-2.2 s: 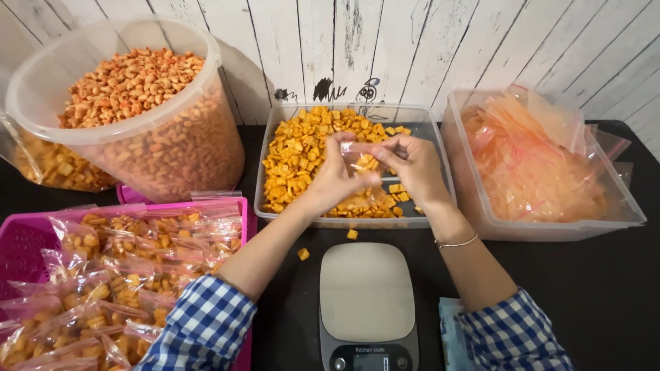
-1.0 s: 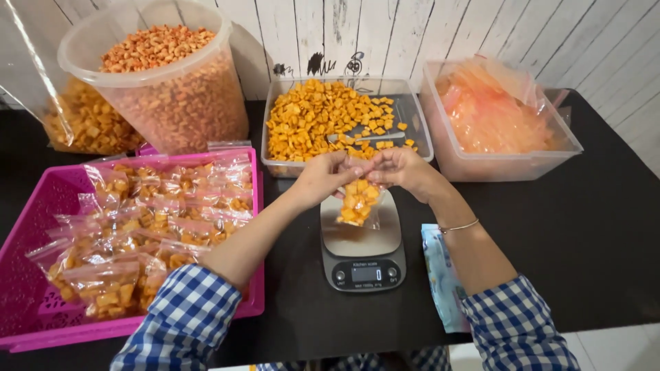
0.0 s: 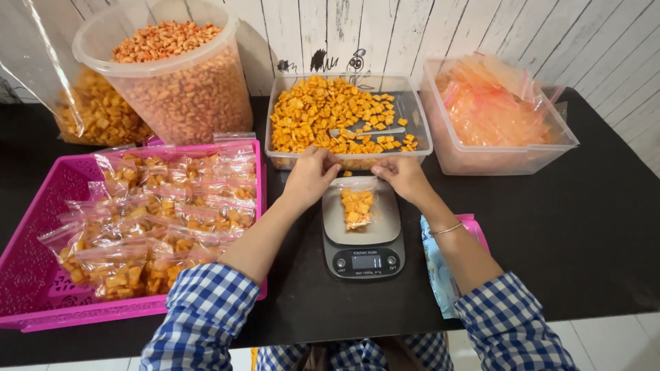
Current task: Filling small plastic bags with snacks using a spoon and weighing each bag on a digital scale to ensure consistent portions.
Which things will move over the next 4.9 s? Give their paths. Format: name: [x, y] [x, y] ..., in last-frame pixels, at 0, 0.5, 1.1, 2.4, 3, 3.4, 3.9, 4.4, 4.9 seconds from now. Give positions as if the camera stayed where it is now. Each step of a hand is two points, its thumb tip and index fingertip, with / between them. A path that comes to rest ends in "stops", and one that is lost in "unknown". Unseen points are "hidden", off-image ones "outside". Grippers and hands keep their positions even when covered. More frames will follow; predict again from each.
small clear zip bag: [358, 205] [362, 202] [330, 167] [93, 271] [100, 267] hidden hidden hidden hidden
left hand: [336, 167]/[334, 162] [355, 181]/[351, 176] [318, 149]/[317, 151] [65, 249]/[76, 253] [58, 249]/[57, 231] [241, 123]/[238, 117] [396, 139]/[381, 145] [391, 144]/[378, 155] [391, 142]/[379, 153]
right hand: [370, 170]/[372, 168] [361, 178]/[360, 168] [363, 150]/[361, 144] [343, 137]/[341, 133] [343, 136]/[341, 134] [414, 89]/[419, 81] [543, 110]/[546, 109] [506, 119]/[508, 109] [536, 84]/[544, 79]

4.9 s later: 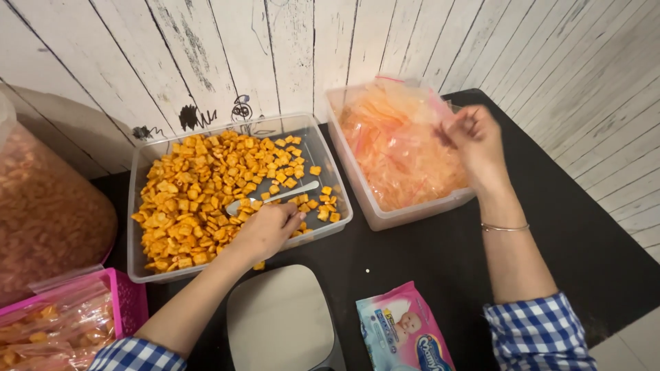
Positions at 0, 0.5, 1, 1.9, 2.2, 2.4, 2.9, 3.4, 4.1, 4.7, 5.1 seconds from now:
small clear zip bag: [441, 129] [283, 158] [234, 176] [254, 186] [252, 185] [251, 189] [266, 183] [260, 183] [260, 185] [230, 174] [235, 176]
metal spoon: [274, 198] [274, 198] [274, 198] [274, 198] [274, 198] [274, 198] [274, 198] [274, 198] [274, 198] [288, 194] [270, 176]
left hand: [302, 215]/[291, 230] [240, 160]/[257, 164] [245, 169]/[214, 144] [246, 186]/[240, 167] [247, 186]/[243, 167] [242, 185]/[240, 171] [257, 195]/[230, 158] [274, 207]/[247, 153] [275, 213]/[251, 160] [250, 186]/[229, 157] [254, 193]/[227, 160]
right hand: [446, 123]/[454, 117] [302, 129]/[306, 121] [237, 165]/[238, 158] [255, 182]/[257, 180] [261, 181]/[261, 170] [258, 180]/[253, 175] [267, 175]/[264, 168] [253, 184]/[256, 176] [265, 195]/[251, 170] [302, 197]/[301, 190] [280, 154]/[277, 158]

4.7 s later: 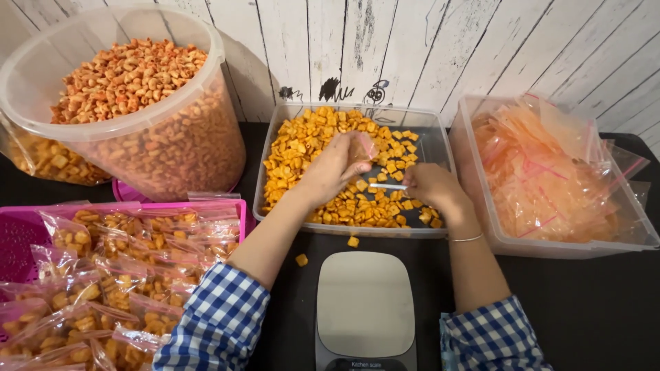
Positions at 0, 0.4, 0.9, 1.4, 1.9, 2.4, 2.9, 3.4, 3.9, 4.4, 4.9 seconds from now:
small clear zip bag: [361, 151] [360, 155] [356, 152] [360, 163] [359, 161] [361, 162] [360, 163] [368, 171] [368, 174] [355, 153] [352, 146]
metal spoon: [390, 187] [389, 164] [407, 162] [423, 143] [423, 141] [425, 140] [438, 137] [402, 150] [399, 153] [441, 136] [376, 182]
left hand: [379, 168]/[362, 135] [374, 175]/[355, 137] [364, 170]/[347, 130] [371, 178]/[353, 142] [371, 174]/[358, 145] [363, 165]/[359, 152] [356, 153]/[363, 152] [379, 198]/[370, 140] [377, 197]/[373, 145] [362, 164]/[359, 134] [365, 158]/[352, 120]
right hand: [406, 194]/[405, 187] [408, 146]/[403, 149] [440, 140]/[438, 140] [454, 119]/[454, 118] [464, 120]/[464, 116] [466, 123]/[466, 114] [487, 115]/[490, 109] [431, 132]/[434, 125] [425, 137]/[428, 132] [475, 122]/[481, 118] [389, 163]/[394, 159]

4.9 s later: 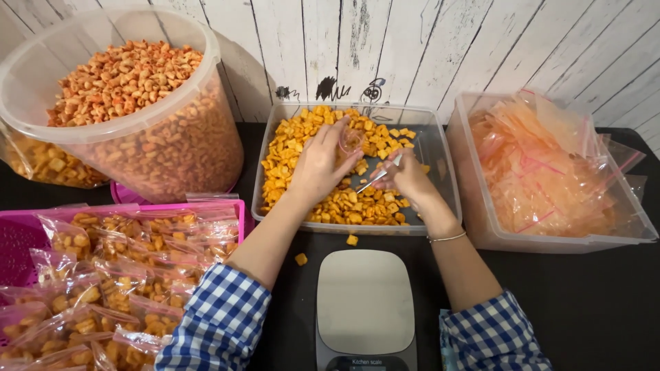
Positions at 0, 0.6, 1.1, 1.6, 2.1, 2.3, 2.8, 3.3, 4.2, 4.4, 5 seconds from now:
small clear zip bag: [350, 144] [351, 148] [357, 157] [347, 145] [339, 142] [333, 139] [354, 158] [345, 154] [337, 143] [348, 151] [354, 167]
metal spoon: [373, 180] [428, 137] [377, 147] [417, 150] [385, 176] [407, 159] [406, 135] [431, 128] [399, 166] [428, 144] [381, 148]
left hand: [362, 157]/[349, 119] [366, 157]/[354, 118] [371, 168]/[358, 127] [353, 144]/[343, 112] [353, 138]/[335, 105] [346, 133]/[323, 102] [372, 163]/[354, 120] [346, 139]/[340, 113] [350, 139]/[324, 104] [364, 149]/[338, 109] [369, 162]/[352, 122]
right hand: [387, 161]/[392, 157] [472, 124]/[484, 117] [400, 134]/[405, 126] [449, 124]/[449, 117] [403, 154]/[407, 147] [438, 138]/[443, 133] [444, 120]/[446, 115] [467, 116]/[472, 110] [425, 147]/[428, 140] [463, 129]/[470, 121] [397, 135]/[400, 130]

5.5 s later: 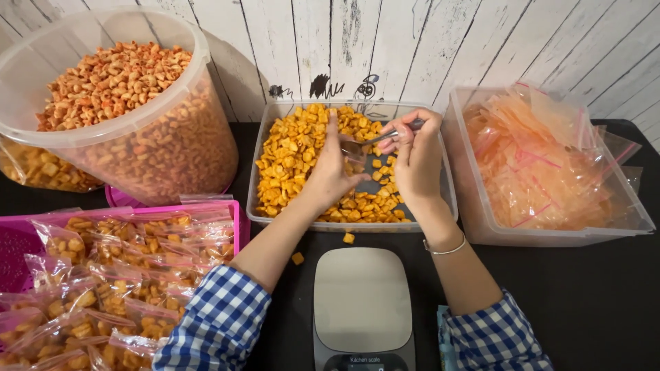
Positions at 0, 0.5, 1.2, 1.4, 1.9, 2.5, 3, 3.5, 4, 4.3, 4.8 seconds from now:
small clear zip bag: [351, 165] [340, 154] [340, 154] [346, 157] [348, 160] [345, 160] [351, 152] [352, 167] [348, 161] [353, 164] [364, 193]
metal spoon: [379, 138] [402, 161] [420, 148] [423, 131] [381, 132] [389, 171] [428, 136] [389, 129] [397, 156] hidden hidden
left hand: [371, 178]/[330, 113] [349, 151]/[315, 107] [353, 150]/[316, 109] [359, 158]/[324, 112] [365, 161]/[325, 111] [363, 166]/[344, 151] [354, 159]/[340, 150] [358, 158]/[349, 153] [358, 152]/[345, 147] [362, 154]/[353, 141] [379, 170]/[365, 147]
right hand: [408, 123]/[409, 119] [425, 128]/[423, 126] [454, 127]/[458, 121] [466, 117]/[475, 109] [409, 123]/[415, 122] [406, 145]/[407, 142] [473, 119]/[477, 114] [425, 119]/[429, 117] [425, 143]/[428, 141] [381, 169]/[392, 155] [360, 188]/[363, 170]

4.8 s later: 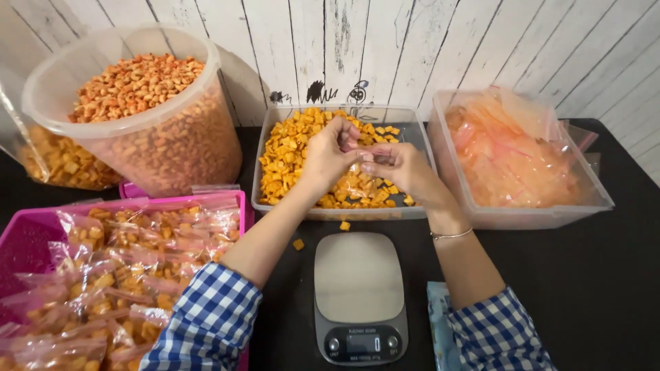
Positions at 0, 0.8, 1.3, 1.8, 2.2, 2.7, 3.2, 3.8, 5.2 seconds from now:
small clear zip bag: [358, 177] [360, 265] [360, 267] [360, 267] [361, 262] [352, 219] [356, 184] [357, 189] [362, 267]
left hand: [371, 158]/[357, 138] [347, 246]/[348, 232] [332, 218]/[322, 213] [346, 236]/[335, 224] [351, 239]/[347, 217] [356, 220]/[344, 218] [357, 174]/[351, 174] [364, 171]/[352, 167] [349, 245]/[341, 242]
right hand: [355, 171]/[356, 156] [364, 243]/[362, 236] [379, 225]/[382, 216] [380, 231]/[381, 225] [366, 241]/[365, 235] [359, 218]/[358, 198] [357, 177]/[359, 167] [367, 163]/[364, 166] [363, 271]/[364, 238]

